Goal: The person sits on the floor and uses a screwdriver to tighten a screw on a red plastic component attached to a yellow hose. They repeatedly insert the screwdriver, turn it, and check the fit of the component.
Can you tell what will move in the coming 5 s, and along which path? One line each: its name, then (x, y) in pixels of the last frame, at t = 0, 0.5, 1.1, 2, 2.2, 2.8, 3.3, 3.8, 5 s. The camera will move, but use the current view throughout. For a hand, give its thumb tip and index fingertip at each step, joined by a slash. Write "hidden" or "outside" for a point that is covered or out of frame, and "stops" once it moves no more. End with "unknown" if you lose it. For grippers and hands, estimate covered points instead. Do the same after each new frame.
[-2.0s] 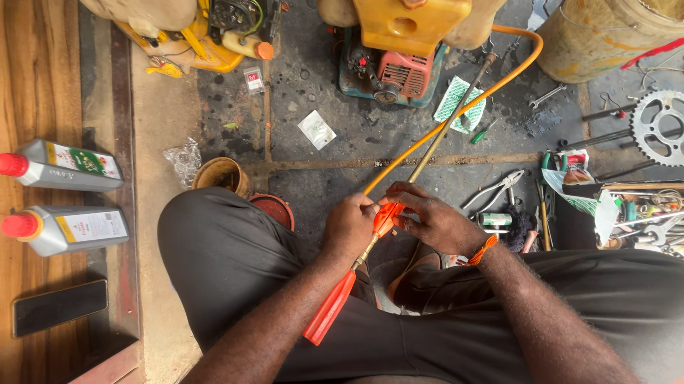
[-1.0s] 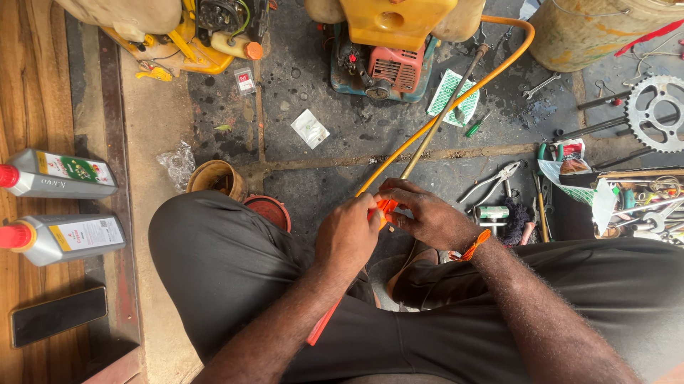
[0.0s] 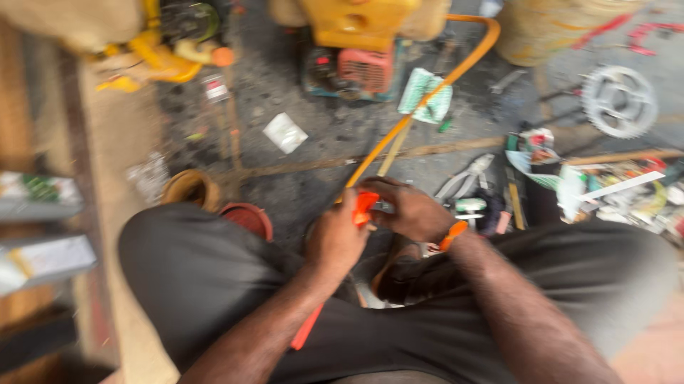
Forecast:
red-handled spray lance with yellow hose: (364, 207) (367, 203) (370, 203) (358, 199) (358, 199) (356, 199) stops
long yellow screwdriver with green handle: (516, 208) (516, 208) (524, 225) (489, 259) (479, 255) (473, 254) (472, 253) (476, 254) (463, 244)
left hand: (369, 221)/(352, 198) (368, 223)/(353, 207) (375, 222)/(361, 207) (365, 221)/(342, 210) (365, 217)/(343, 205) stops
right hand: (368, 217)/(357, 183) (604, 277)/(591, 227) (541, 257)/(543, 244) (535, 304)/(523, 263) (512, 293)/(507, 253) (508, 298)/(501, 256) (513, 275)/(502, 262) (510, 258)/(509, 270) (497, 269)/(494, 239)

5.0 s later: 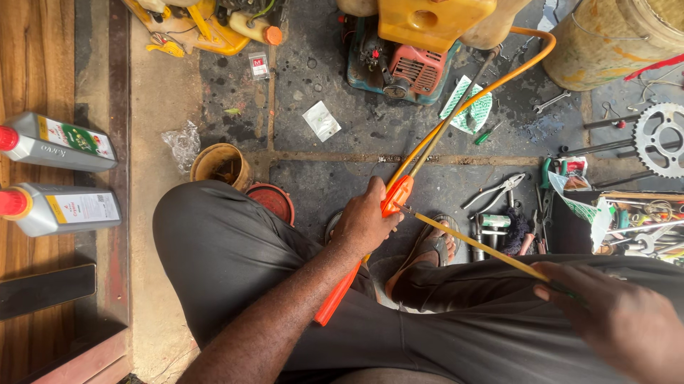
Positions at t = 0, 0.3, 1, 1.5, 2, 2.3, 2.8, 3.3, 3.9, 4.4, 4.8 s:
red-handled spray lance with yellow hose: (398, 196) (399, 196) (399, 193) (399, 194) (399, 195) (398, 194) (399, 196) (397, 196) (403, 196) (404, 191) (407, 185)
long yellow screwdriver with green handle: (504, 258) (504, 264) (507, 263) (504, 261) (505, 264) (503, 266) (511, 260) (533, 241) (552, 224) stops
left hand: (400, 215)/(384, 196) (402, 216)/(385, 195) (401, 214)/(384, 193) (400, 214)/(383, 192) (401, 216)/(385, 192) (398, 216)/(383, 191) (402, 219)/(384, 195) (408, 214)/(387, 195) (410, 202)/(381, 185) (394, 158)/(370, 147) (399, 157)/(377, 145)
right hand: (542, 288)/(546, 257) (540, 313)/(538, 290) (553, 271)/(537, 276) (552, 288)/(545, 280) (547, 294)/(545, 280) (549, 284)/(545, 291) (563, 276)/(551, 287) (633, 260)/(634, 261) (660, 203)/(658, 197) (405, 197)/(411, 195) (397, 200)/(403, 200)

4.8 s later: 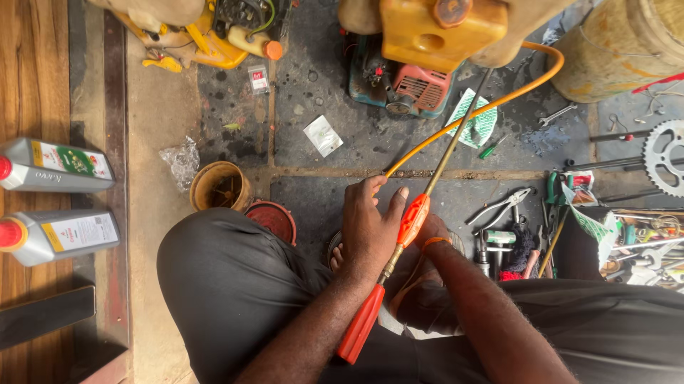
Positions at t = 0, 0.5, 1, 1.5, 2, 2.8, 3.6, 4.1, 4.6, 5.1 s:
red-handled spray lance with yellow hose: (414, 219) (422, 242) (427, 238) stops
small metal screw: hidden hidden (468, 222) (464, 224) (462, 227) (462, 229) (455, 231) (455, 234) (442, 238) (442, 235)
left hand: (406, 193)/(382, 178) (437, 221)/(425, 196) (458, 227)/(460, 220) (453, 220)/(452, 220) (455, 222)/(453, 228) (455, 223)/(453, 231) (450, 222)/(447, 238) (448, 221)/(453, 236) (435, 217)/(451, 231) (434, 212)/(453, 228)
right hand: (401, 223)/(407, 221) (498, 182)/(488, 176) (480, 236)/(478, 218) (474, 239)/(468, 219) (474, 240)/(473, 219) (472, 242)/(469, 221) (468, 247)/(463, 228) (464, 246)/(462, 230) (446, 256)/(451, 235) (441, 250)/(446, 230)

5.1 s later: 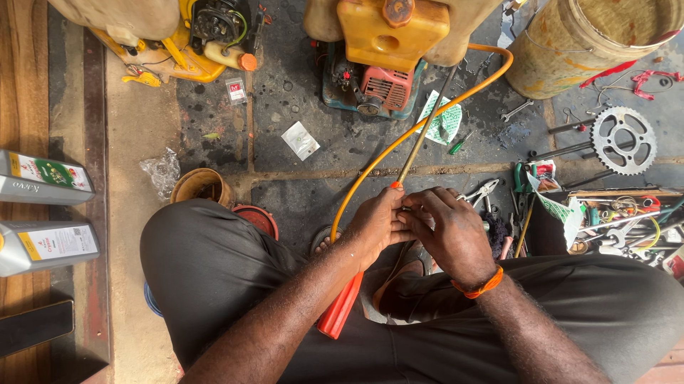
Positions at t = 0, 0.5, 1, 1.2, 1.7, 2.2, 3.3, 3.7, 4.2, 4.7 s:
red-handled spray lance with yellow hose: (385, 206) (385, 206) (390, 205) (389, 203) (395, 210) (394, 209) (395, 208) (395, 212) (394, 219) (392, 218)
left hand: (397, 190)/(417, 205) (400, 192)/(414, 206) (398, 196)/(368, 188) (403, 220)/(376, 209) (404, 228)/(386, 230) (402, 228)/(383, 233) (402, 230)/(383, 230) (404, 233)/(386, 225) (366, 195)/(375, 188) (380, 198)/(380, 200)
right hand: (404, 221)/(407, 202) (405, 227)/(403, 211) (425, 205)/(419, 197) (420, 199)/(414, 194) (407, 207)/(402, 201) (408, 207)/(402, 202) (407, 211)/(402, 203) (407, 205)/(413, 186) (413, 206)/(406, 193) (412, 204)/(406, 193)

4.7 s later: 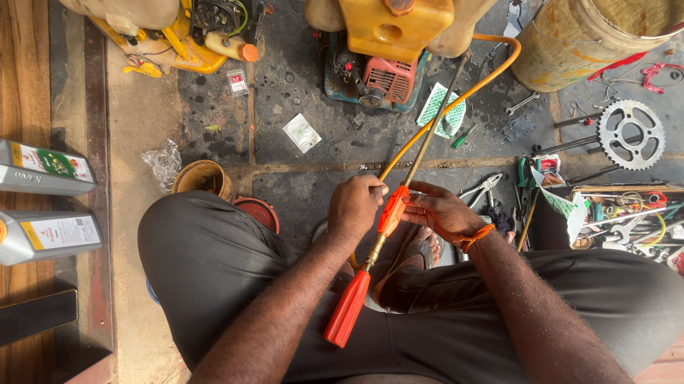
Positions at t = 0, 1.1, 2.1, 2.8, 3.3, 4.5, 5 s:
red-handled spray lance with yellow hose: (392, 211) (397, 206) (384, 198) (382, 202) (381, 201) stops
long yellow screwdriver with green handle: (527, 223) (527, 223) (527, 223) (535, 234) hidden (484, 241) (482, 239)
left hand: (380, 191)/(381, 193) (406, 206)/(390, 196) (394, 205)/(381, 190) (391, 211)/(377, 192) stops
right hand: (413, 197)/(407, 186) (412, 198)/(408, 186) (563, 281)/(556, 256) (518, 247)/(529, 253) (502, 270)/(513, 268) (523, 284)/(521, 250) (520, 281)/(517, 248)

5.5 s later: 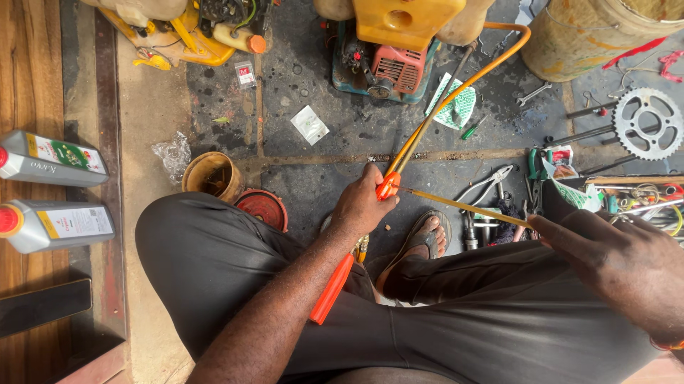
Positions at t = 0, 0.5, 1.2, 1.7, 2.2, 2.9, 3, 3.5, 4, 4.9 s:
right hand: (562, 257)/(535, 219) (546, 253)/(546, 231) (533, 241)/(532, 245) (537, 229)/(535, 246) (549, 253)/(531, 215) (551, 249)/(535, 220) (555, 241)/(532, 210) (545, 248)/(527, 213) (566, 253)/(532, 213) (541, 242)/(532, 218)

